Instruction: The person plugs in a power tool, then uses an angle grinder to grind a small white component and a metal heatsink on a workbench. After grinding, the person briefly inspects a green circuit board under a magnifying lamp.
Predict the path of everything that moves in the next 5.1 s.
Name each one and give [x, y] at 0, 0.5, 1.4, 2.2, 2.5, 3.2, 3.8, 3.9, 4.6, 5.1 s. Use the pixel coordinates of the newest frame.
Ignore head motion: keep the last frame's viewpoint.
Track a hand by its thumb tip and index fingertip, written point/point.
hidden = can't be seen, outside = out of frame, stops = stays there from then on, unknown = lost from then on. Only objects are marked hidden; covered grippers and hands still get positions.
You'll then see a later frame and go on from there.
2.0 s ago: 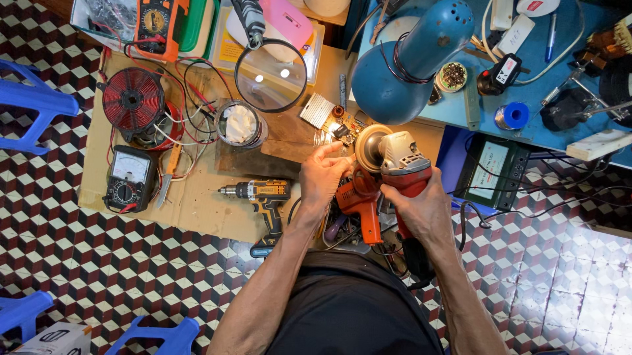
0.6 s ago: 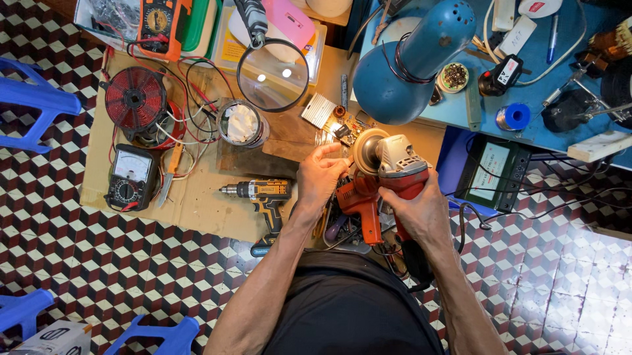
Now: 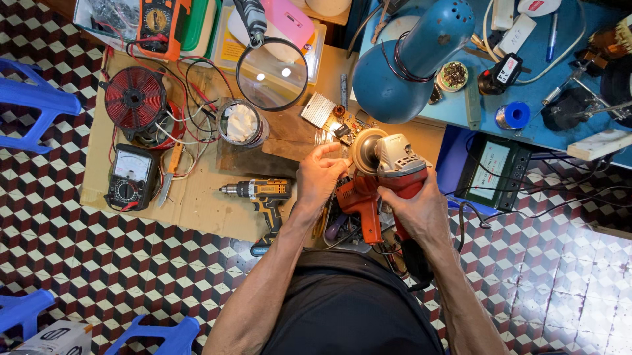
red angle grinder: [402, 179] [417, 177] [409, 178] [423, 192] [420, 187] [405, 176] [410, 179] [411, 180] [413, 185] [396, 185]
small white component: [347, 160] [351, 155] [347, 157] [349, 159] [350, 159] [347, 157] [347, 156] [345, 155] [328, 161] [339, 164]
left hand: [348, 161]/[339, 144] [342, 159]/[343, 153] [339, 160]/[341, 156] [328, 159]/[343, 159] [342, 159]/[346, 156] [340, 155]/[344, 157] [340, 157]/[342, 161] [337, 157]/[338, 159] [320, 162]/[327, 159] [328, 164]/[331, 166]
right hand: [382, 191]/[415, 166] [397, 188]/[429, 174] [390, 191]/[424, 174] [399, 202]/[432, 187] [398, 198]/[431, 184] [382, 189]/[419, 165] [386, 191]/[421, 174] [388, 192]/[422, 177] [391, 199]/[423, 182] [376, 200]/[407, 178]

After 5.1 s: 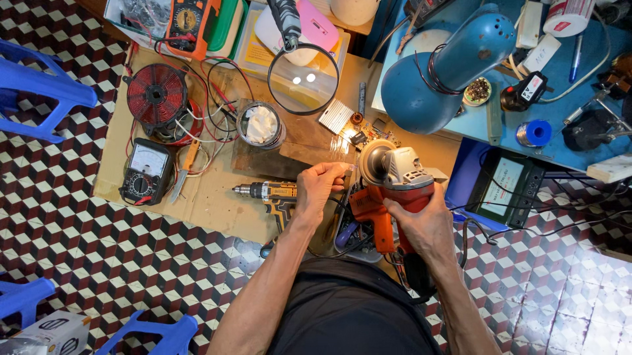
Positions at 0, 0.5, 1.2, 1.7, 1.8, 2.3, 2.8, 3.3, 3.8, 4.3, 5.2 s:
red angle grinder: [408, 191] [392, 201] [387, 231] [384, 216] [376, 209] [349, 190] [347, 188] [345, 179] [339, 174] [333, 171] [340, 172]
small white component: [351, 168] [323, 163] [321, 145] [301, 146] [298, 145] [310, 157] [303, 149] [312, 148] stops
left hand: [340, 166]/[342, 169] [317, 161]/[319, 162] [318, 140]/[315, 141] [299, 142]/[296, 145] [295, 142]/[292, 145] [306, 155]/[302, 155] [296, 148]/[291, 142] [306, 145]/[302, 139] [306, 147]/[304, 141] stops
right hand: [387, 205]/[419, 185] [372, 212]/[405, 197] [363, 224]/[393, 235] [358, 213]/[393, 218] [348, 209]/[383, 211] [325, 191]/[362, 191] [324, 187]/[361, 188] [323, 179]/[361, 179] [319, 177]/[358, 172] [315, 173]/[351, 170] [321, 174]/[358, 170]

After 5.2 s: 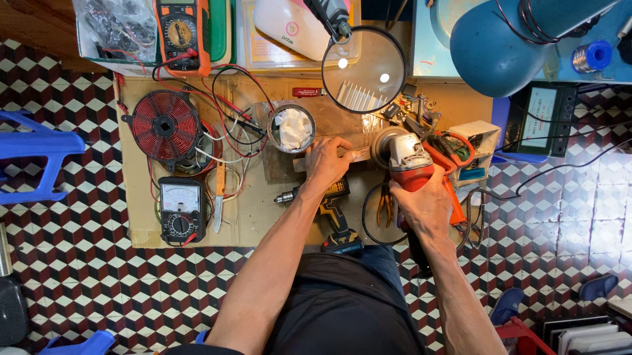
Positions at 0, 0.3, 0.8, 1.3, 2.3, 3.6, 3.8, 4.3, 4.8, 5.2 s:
red angle grinder: [410, 175] [401, 175] [407, 174] [404, 175] [406, 174] [405, 182] [410, 194] [413, 188] [404, 176] [396, 173]
right hand: [391, 184]/[428, 167] [384, 186]/[418, 170] [390, 183]/[427, 163] [387, 184]/[423, 165] [389, 183]/[425, 164] [388, 192]/[424, 175] [391, 202]/[428, 187] [392, 196]/[429, 185] [384, 185]/[422, 168] [378, 183]/[411, 167]

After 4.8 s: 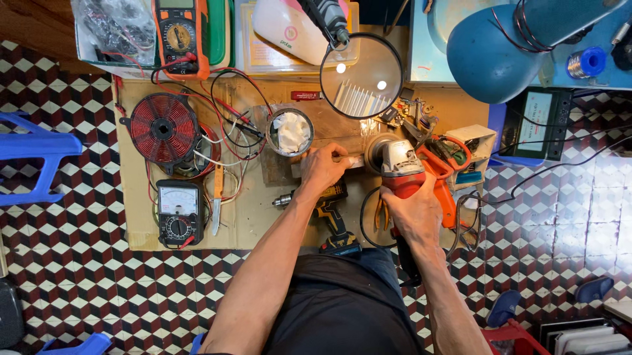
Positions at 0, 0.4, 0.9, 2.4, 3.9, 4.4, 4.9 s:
red angle grinder: [403, 180] [395, 178] [400, 178] [400, 173] [400, 174] [415, 179] [435, 200]
left hand: [349, 161]/[344, 153] [349, 161]/[343, 153] [350, 162]/[343, 154] [353, 161]/[341, 155] [349, 163]/[342, 155] [351, 166]/[346, 152] [365, 165]/[357, 153]
right hand: [383, 189]/[421, 173] [377, 188]/[410, 171] [382, 187]/[418, 171] [381, 182]/[420, 162] [381, 183]/[420, 165] [392, 187]/[432, 171] [411, 209]/[449, 198]

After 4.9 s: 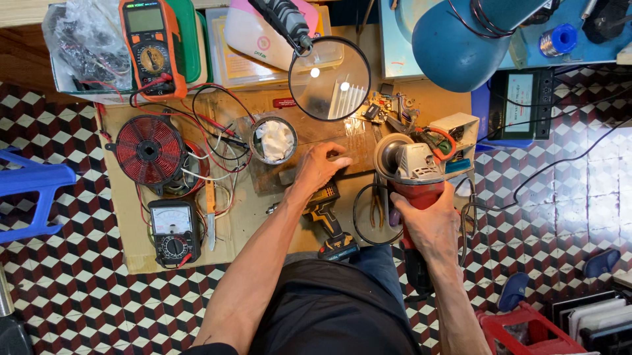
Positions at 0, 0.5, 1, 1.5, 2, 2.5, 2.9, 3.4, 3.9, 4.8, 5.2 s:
red angle grinder: [418, 187] [441, 191] [431, 191] [419, 187] [413, 184] [401, 183] [397, 184] [394, 185] [392, 183] [395, 184] [390, 186]
left hand: [350, 162]/[341, 151] [345, 152]/[343, 147] [341, 172]/[340, 168] [335, 174]/[336, 174] [336, 171]/[334, 173] [335, 169]/[328, 165] [339, 170]/[332, 164] stops
right hand: [395, 198]/[432, 184] [415, 204]/[450, 190] [412, 206]/[444, 182] [400, 201]/[431, 174] [394, 197]/[424, 171] [384, 195]/[415, 168] [380, 196]/[411, 173] [379, 197]/[408, 173] [376, 197]/[405, 173] stops

